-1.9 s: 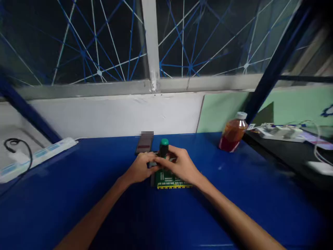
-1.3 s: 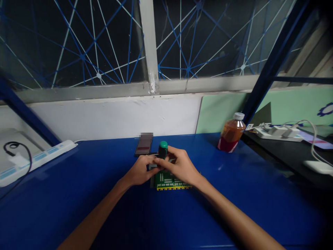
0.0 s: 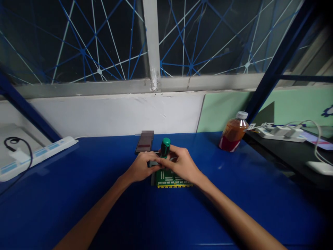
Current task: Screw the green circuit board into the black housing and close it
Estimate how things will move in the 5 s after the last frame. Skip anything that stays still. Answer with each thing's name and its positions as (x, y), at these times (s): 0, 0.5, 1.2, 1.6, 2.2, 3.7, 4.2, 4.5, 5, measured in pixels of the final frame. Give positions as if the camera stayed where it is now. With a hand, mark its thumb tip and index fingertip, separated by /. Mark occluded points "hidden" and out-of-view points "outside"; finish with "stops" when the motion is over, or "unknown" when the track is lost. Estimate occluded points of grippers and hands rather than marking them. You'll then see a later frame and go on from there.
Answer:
green and black screwdriver: (165, 149) (164, 148) (163, 148) (168, 143) (171, 141) (199, 137) (205, 153) stops
left hand: (164, 166)/(164, 167) (163, 166)/(165, 167) (163, 165)/(164, 167) (163, 168)/(165, 165) (164, 168)/(166, 166) (171, 167)/(170, 171) (200, 165)/(199, 168) (194, 158)/(193, 157) (163, 165)/(165, 165)
right hand: (159, 159)/(162, 159) (159, 158)/(163, 159) (160, 156)/(165, 159) (164, 151)/(166, 154) (165, 149)/(169, 151) (196, 139)/(202, 147) (204, 155)/(211, 158) (204, 155)/(211, 158) (205, 156)/(207, 154)

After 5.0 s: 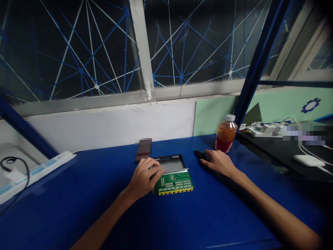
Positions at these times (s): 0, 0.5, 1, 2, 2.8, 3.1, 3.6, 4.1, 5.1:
green and black screwdriver: (200, 156) (197, 155) (198, 155) (194, 153) stops
green circuit board with yellow ports: (175, 183) (175, 183) (175, 183) (174, 183) (174, 184) (174, 184) (175, 184) (175, 183) (175, 165)
left hand: (162, 171)/(164, 172) (162, 175)/(162, 172) (167, 189)/(167, 177) (165, 201)/(162, 177) (162, 203)/(159, 178) (162, 201)/(159, 179) (161, 199)/(158, 179) (160, 195)/(159, 175) (158, 172)/(161, 162)
right hand: (203, 159)/(204, 157) (198, 159)/(203, 156) (199, 158)/(203, 153) (189, 197)/(187, 173) (192, 199)/(187, 173) (193, 198)/(187, 172) (192, 199)/(186, 172) (193, 200)/(189, 174) (191, 168)/(189, 157)

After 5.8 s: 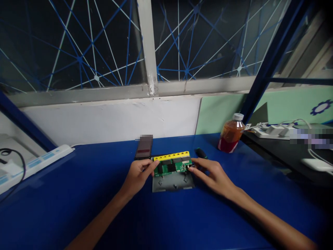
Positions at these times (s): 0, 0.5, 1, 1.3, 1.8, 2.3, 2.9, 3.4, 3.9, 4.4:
green circuit board with yellow ports: (173, 165) (173, 166) (174, 164) (174, 164) (174, 164) (176, 166) (175, 171) (174, 175) (175, 179) (176, 181)
left hand: (158, 162)/(152, 177) (159, 164)/(159, 159) (162, 179)/(159, 153) (162, 178)/(160, 156) (160, 174)/(159, 155) (163, 171)/(159, 183) (162, 170)/(159, 179) (162, 174)/(158, 180) (162, 179)/(158, 185) (164, 181)/(159, 188)
right hand: (192, 169)/(188, 164) (194, 169)/(192, 169) (195, 164)/(198, 171) (196, 162)/(200, 173) (192, 172)/(201, 174) (194, 167)/(198, 173) (190, 164)/(197, 177) (190, 175)/(201, 183) (189, 191)/(199, 186) (190, 194)/(201, 188)

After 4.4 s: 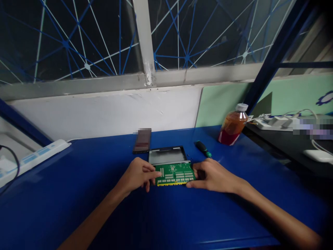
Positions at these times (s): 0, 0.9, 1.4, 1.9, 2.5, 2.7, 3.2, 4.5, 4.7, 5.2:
green and black screwdriver: (203, 149) (203, 149) (203, 149) (203, 149) (203, 149) (203, 149) (203, 149) (205, 143) (215, 134) (215, 138)
left hand: (162, 175)/(157, 181) (162, 174)/(156, 183) (163, 178)/(156, 187) (164, 175)/(156, 185) (163, 177)/(154, 187) (163, 175)/(154, 187) (162, 176)/(155, 186) (162, 167)/(151, 184) stops
right hand: (189, 187)/(201, 180) (189, 187)/(201, 182) (191, 190)/(203, 185) (189, 185)/(201, 182) (189, 186)/(203, 182) (190, 187)/(203, 182) (189, 186)/(203, 182) (205, 144)/(209, 148) (214, 137)/(215, 137) (210, 143)/(214, 142)

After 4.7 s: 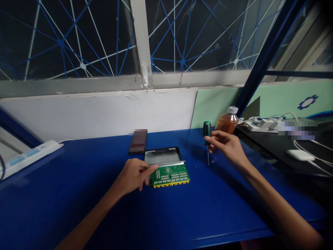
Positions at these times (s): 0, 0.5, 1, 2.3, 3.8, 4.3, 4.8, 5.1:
green and black screwdriver: (208, 135) (208, 139) (205, 140) (193, 135) (196, 134) (197, 133) (195, 134) (194, 134)
left hand: (158, 166)/(147, 183) (157, 166)/(148, 183) (158, 168)/(150, 184) (176, 166)/(176, 169) (172, 164)/(174, 170) (172, 163)/(175, 168) (171, 163)/(173, 169) (172, 164)/(174, 171)
right hand: (207, 138)/(208, 138) (203, 144)/(207, 143) (202, 146)/(205, 146) (190, 136)/(190, 138) (193, 136)/(192, 136) (194, 135)/(194, 136) (192, 136)/(192, 137) (191, 137)/(192, 138)

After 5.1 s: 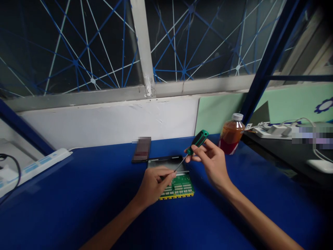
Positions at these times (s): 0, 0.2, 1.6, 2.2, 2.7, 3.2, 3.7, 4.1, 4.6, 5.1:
green and black screwdriver: (196, 144) (198, 143) (178, 162) (175, 166) stops
left hand: (175, 174)/(177, 182) (175, 175)/(177, 181) (175, 185)/(177, 186) (176, 185)/(172, 188) (175, 182)/(170, 193) (176, 183)/(172, 192) (178, 184)/(170, 193) (175, 183)/(166, 195) (176, 184)/(170, 188) (172, 184)/(167, 193)
right hand: (193, 146)/(194, 148) (194, 146)/(195, 148) (176, 175)/(177, 166) (174, 179)/(175, 168) (174, 180)/(170, 160) (177, 180)/(174, 168) (178, 180)/(173, 161) (176, 179)/(172, 159) (175, 179)/(174, 163) (176, 181)/(173, 166)

